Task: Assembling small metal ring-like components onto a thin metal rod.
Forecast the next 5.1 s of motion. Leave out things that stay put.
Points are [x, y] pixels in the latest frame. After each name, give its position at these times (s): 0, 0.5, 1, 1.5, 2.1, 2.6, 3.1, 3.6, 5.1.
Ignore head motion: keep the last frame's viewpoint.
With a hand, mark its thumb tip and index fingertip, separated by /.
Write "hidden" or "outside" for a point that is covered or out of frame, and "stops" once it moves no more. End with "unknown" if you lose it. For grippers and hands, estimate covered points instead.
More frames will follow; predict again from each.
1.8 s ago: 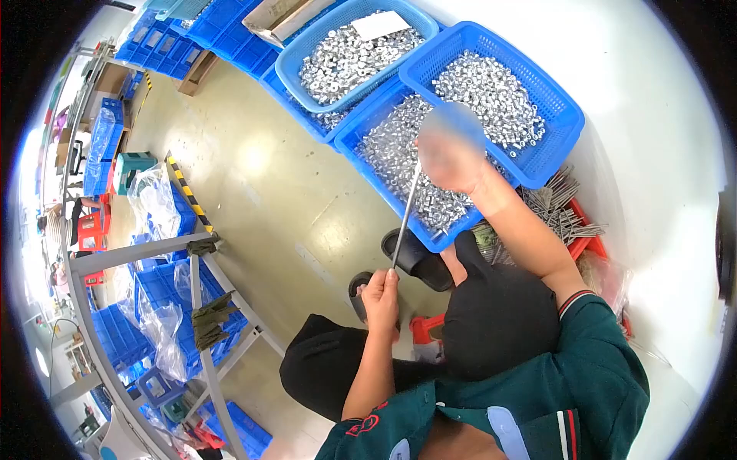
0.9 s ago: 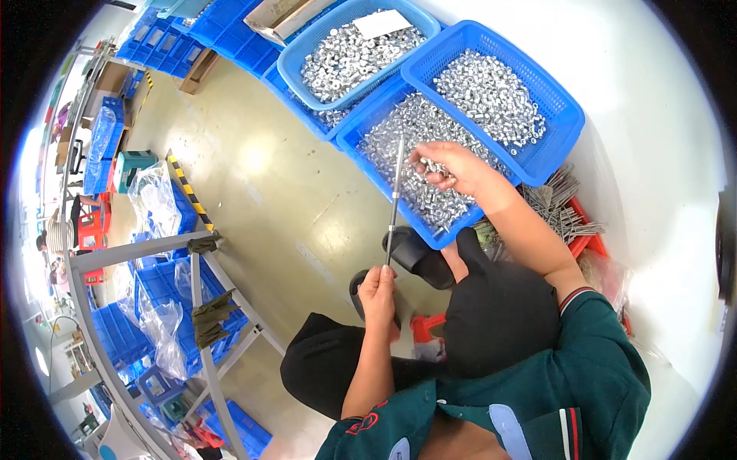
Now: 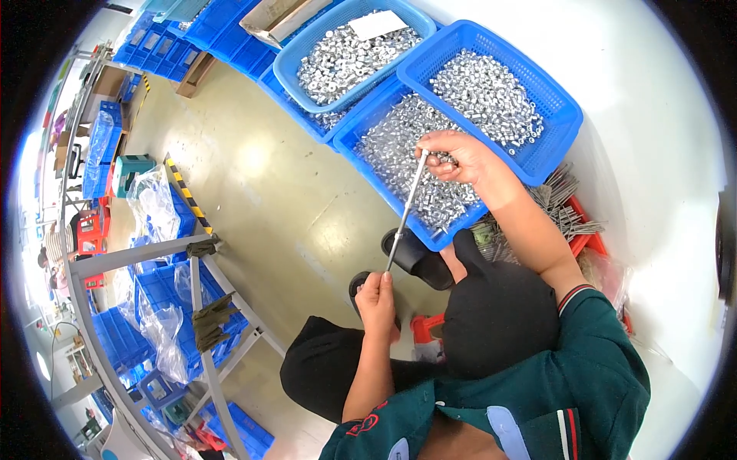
thin metal rod: [404, 216] [397, 212] [395, 212] [400, 213] [385, 212] [389, 216] [402, 219] [388, 210] [392, 212]
handful of small metal rings: [443, 159] [431, 170] [434, 160] [437, 162] [413, 200] [435, 167] [444, 165] [431, 183] [436, 164]
right hand: [423, 144]/[421, 155] [413, 147]/[403, 164] [420, 137]/[413, 149] [421, 140]/[413, 150] [389, 200]/[387, 205] [421, 147]/[412, 151] [422, 147]/[419, 158] [411, 168]/[403, 175] [425, 140]/[418, 153]

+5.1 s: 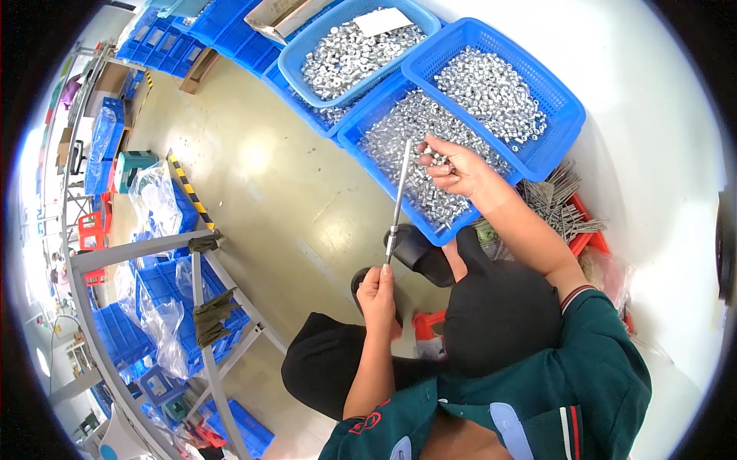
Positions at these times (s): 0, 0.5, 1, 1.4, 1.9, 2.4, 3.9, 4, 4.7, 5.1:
handful of small metal rings: [441, 161] [441, 157] [436, 157] [436, 161] [436, 160] [425, 189] [427, 175] [422, 194] [446, 156] [445, 164]
right hand: [430, 136]/[423, 149] [429, 128]/[421, 146] [427, 124]/[418, 142] [421, 134]/[414, 147] [418, 136]/[413, 146] [404, 174]/[396, 185] [409, 162]/[398, 170] [402, 188]/[395, 194] [430, 128]/[426, 146] [418, 142]/[420, 160]

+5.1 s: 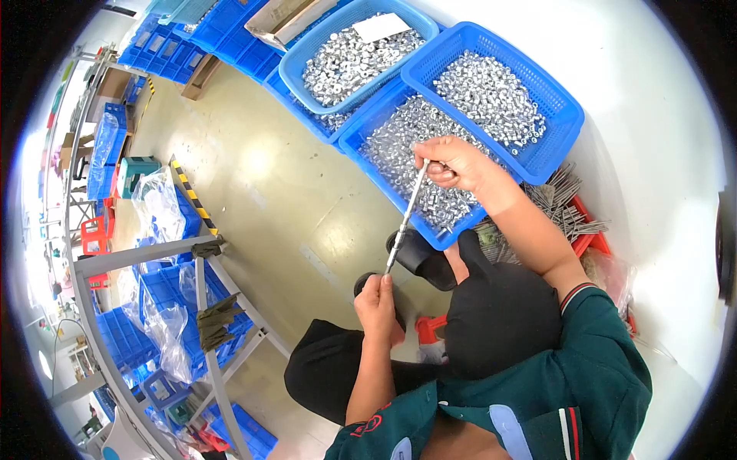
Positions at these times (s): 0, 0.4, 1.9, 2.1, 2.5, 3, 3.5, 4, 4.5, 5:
thin metal rod: [405, 221] [388, 210] [409, 217] [408, 216] [410, 214] [398, 212] [405, 214] [410, 216] [409, 220] [398, 210]
handful of small metal rings: [444, 169] [424, 206] [435, 170] [439, 165] [441, 166] [423, 188] [446, 158] [445, 163] [444, 162] [425, 203]
left hand: [387, 276]/[386, 286] [384, 268]/[392, 281] [397, 274]/[401, 287] [395, 274]/[399, 287] [396, 273]/[400, 288] [390, 271]/[395, 284] stops
right hand: [418, 147]/[420, 165] [399, 211]/[402, 221] [419, 145]/[415, 148] [424, 142]/[415, 148] [426, 142]/[418, 149] [406, 196]/[400, 196] [436, 137]/[427, 146] [433, 139]/[425, 149] [423, 153]/[424, 157] [396, 202]/[395, 202]

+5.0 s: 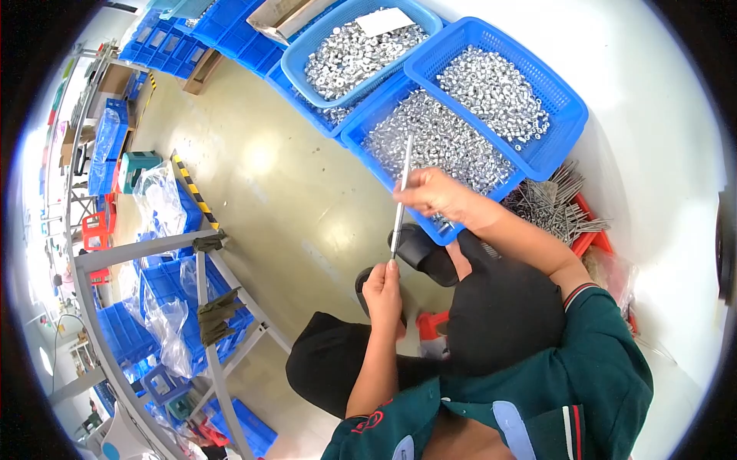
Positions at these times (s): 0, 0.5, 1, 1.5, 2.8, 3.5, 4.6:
thin metal rod: [401, 205] [395, 206] [408, 210] [413, 213] [405, 210] [429, 214] [422, 215]
handful of small metal rings: [427, 198] [440, 168] [449, 157] [450, 163] [448, 160] [463, 155] [456, 165]
left hand: [392, 263]/[398, 276] [389, 263]/[394, 278] [393, 268]/[396, 280] [397, 269]/[398, 281] [392, 268]/[397, 280] [406, 266]/[405, 276] [405, 267]/[406, 279]
right hand: [398, 197]/[398, 197] [431, 146]/[423, 159] [439, 134]/[430, 142] [434, 138]/[423, 149] [436, 137]/[429, 145] [442, 136]/[441, 150] [440, 140]/[432, 154]

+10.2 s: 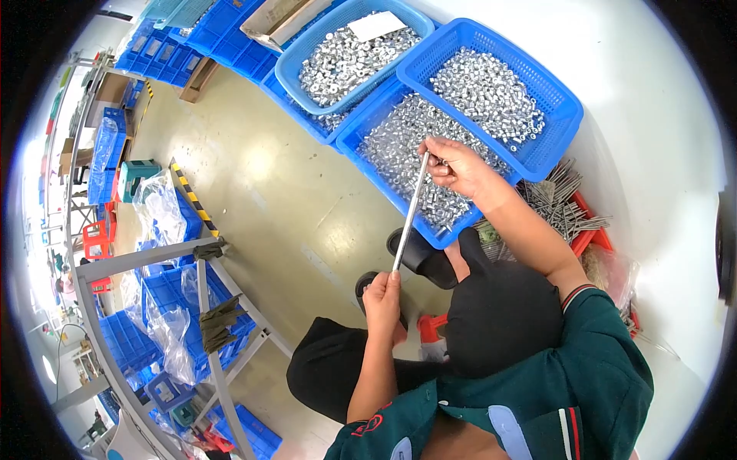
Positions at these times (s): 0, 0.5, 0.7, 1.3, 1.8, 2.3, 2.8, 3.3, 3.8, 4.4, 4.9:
thin metal rod: [410, 217] [406, 220] [405, 217] [405, 216] [403, 216] [403, 218] [409, 218] [395, 212] [400, 213] [408, 216] [395, 213]
handful of small metal rings: [444, 166] [441, 167] [442, 169] [438, 170] [436, 173] [440, 169] [443, 165] [432, 183] [438, 166] [438, 168] [432, 177]
right hand: [430, 140]/[424, 151] [420, 149]/[418, 159] [424, 144]/[416, 160] [428, 135]/[405, 150] [424, 139]/[399, 155] [424, 144]/[415, 158] [424, 145]/[416, 162] [415, 167]/[409, 177] [430, 149]/[423, 154] [427, 142]/[416, 152] [415, 171]/[407, 176]

